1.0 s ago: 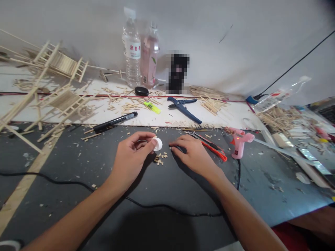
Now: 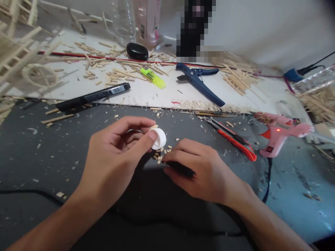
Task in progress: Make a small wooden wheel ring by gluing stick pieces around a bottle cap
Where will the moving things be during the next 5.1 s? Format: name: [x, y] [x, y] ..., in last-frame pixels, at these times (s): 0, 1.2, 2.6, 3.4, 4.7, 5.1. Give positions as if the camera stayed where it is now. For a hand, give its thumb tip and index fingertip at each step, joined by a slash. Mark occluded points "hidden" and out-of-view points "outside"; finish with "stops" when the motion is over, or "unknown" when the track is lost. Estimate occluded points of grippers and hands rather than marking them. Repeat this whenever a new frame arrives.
white bottle cap: [159, 138] [161, 147] [167, 163] [167, 162] [171, 166] [172, 167]
small wooden stick piece: hidden [192, 154] [180, 159] stops
left hand: [158, 132]/[156, 127] [160, 142]/[160, 136] [161, 157]/[172, 156] [161, 157]/[174, 158] [172, 159]/[177, 158] [172, 162]/[177, 158]
right hand: [168, 166]/[164, 166] [188, 157]/[190, 152] [177, 178]/[185, 162] [175, 170]/[182, 157] [174, 166]/[181, 161] [177, 166]/[181, 161]

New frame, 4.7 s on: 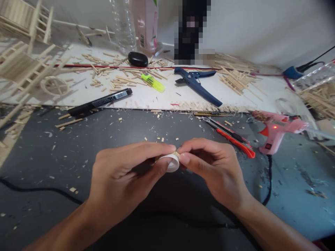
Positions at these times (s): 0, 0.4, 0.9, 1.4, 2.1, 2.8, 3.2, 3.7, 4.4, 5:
white bottle cap: [171, 162] [170, 164] [167, 157] [173, 158] [197, 168] [196, 151] [167, 145] stops
neon yellow lighter: [153, 82] [153, 82] [153, 82] [153, 82] [153, 82] [153, 82] [153, 82] [151, 79] [201, 106] [223, 125]
small wooden stick piece: [177, 153] [177, 155] [173, 147] [171, 145] hidden hidden hidden hidden hidden hidden
left hand: [170, 156]/[175, 154] [170, 158]/[175, 155] [169, 150]/[169, 144] [170, 152]/[171, 133] [165, 145]/[159, 141] [116, 99]/[113, 102] [106, 93]/[99, 98] [107, 99]/[98, 106] [144, 111]/[134, 118] unknown
right hand: [172, 162]/[178, 157] [174, 162]/[178, 157] [175, 162]/[173, 154] [170, 168]/[174, 169] [185, 154]/[187, 158] [191, 143]/[196, 149] [204, 137]/[201, 144] [149, 82]/[152, 78] [192, 119]/[185, 121] [223, 116]/[213, 137]

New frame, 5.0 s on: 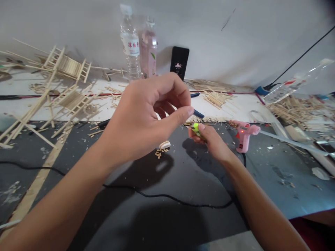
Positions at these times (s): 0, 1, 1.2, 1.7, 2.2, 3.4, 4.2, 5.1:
white bottle cap: [165, 145] [165, 145] [165, 145] [165, 145] [165, 145] [155, 136] [176, 146] [175, 147]
neon yellow lighter: [196, 129] hidden hidden [182, 129] [171, 114] [175, 114] stops
left hand: [188, 108]/[188, 112] [190, 114]/[189, 117] [192, 115]/[190, 117] unknown
right hand: [195, 124]/[194, 138] [167, 145]/[173, 146] [166, 145]/[171, 145] [177, 132]/[181, 132] [173, 116]/[173, 114] [156, 141]/[155, 135] [175, 153]/[175, 141] [174, 153]/[173, 142]

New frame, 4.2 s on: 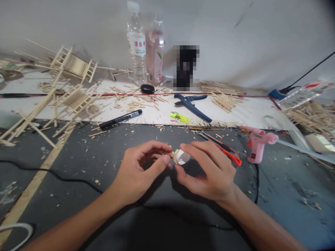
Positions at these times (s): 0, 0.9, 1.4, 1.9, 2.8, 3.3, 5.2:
white bottle cap: [181, 157] [179, 157] [169, 156] [170, 162] [173, 166] stops
pink hot glue gun: [259, 141] [259, 141] [259, 141] [259, 141] [267, 133] [234, 154] [249, 164]
left hand: [172, 155]/[171, 152] [169, 151]/[171, 146] [169, 153]/[165, 148] [175, 159]/[170, 155] [177, 163]/[174, 159] [175, 162]/[172, 158] [172, 158]/[172, 157]

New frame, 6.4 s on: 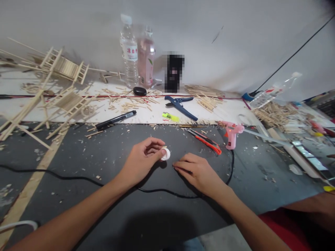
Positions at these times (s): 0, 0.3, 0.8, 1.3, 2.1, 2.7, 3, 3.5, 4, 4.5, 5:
white bottle cap: [165, 153] [165, 152] [164, 154] [166, 157] [166, 157] [168, 158] stops
small wooden stick piece: hidden hidden [174, 154] [175, 155] [180, 148] [173, 158] stops
left hand: [169, 149]/[165, 147] [169, 148]/[163, 146] [165, 150]/[163, 148] [164, 156]/[166, 153] [162, 155]/[165, 151] [164, 156]/[170, 155] [163, 157]/[169, 157] [163, 156]/[172, 157] stops
right hand: [176, 168]/[172, 169] [182, 160]/[179, 164] [173, 157]/[177, 154] [172, 157]/[176, 153] [178, 148]/[181, 145] [171, 160]/[173, 156] [171, 161]/[173, 158] [172, 161]/[171, 161] [171, 163]/[172, 159] stops

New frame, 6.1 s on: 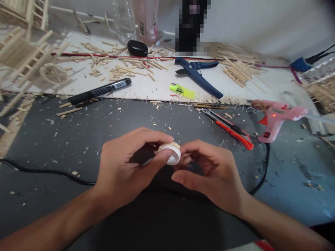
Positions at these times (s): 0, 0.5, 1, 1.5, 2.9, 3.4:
white bottle cap: [171, 154] [172, 153] [169, 146] [168, 147] stops
pink hot glue gun: [278, 116] [278, 116] [278, 116] [281, 113] [225, 152] hidden
left hand: [169, 148]/[171, 142] [170, 147]/[175, 139] [170, 142]/[169, 135] [172, 142]/[166, 137] [168, 145]/[169, 139] [169, 146]/[171, 139]
right hand: [166, 181]/[173, 159] [170, 164]/[175, 162] [266, 134]/[279, 148] [258, 112]/[257, 126] [202, 166]/[200, 170] unknown

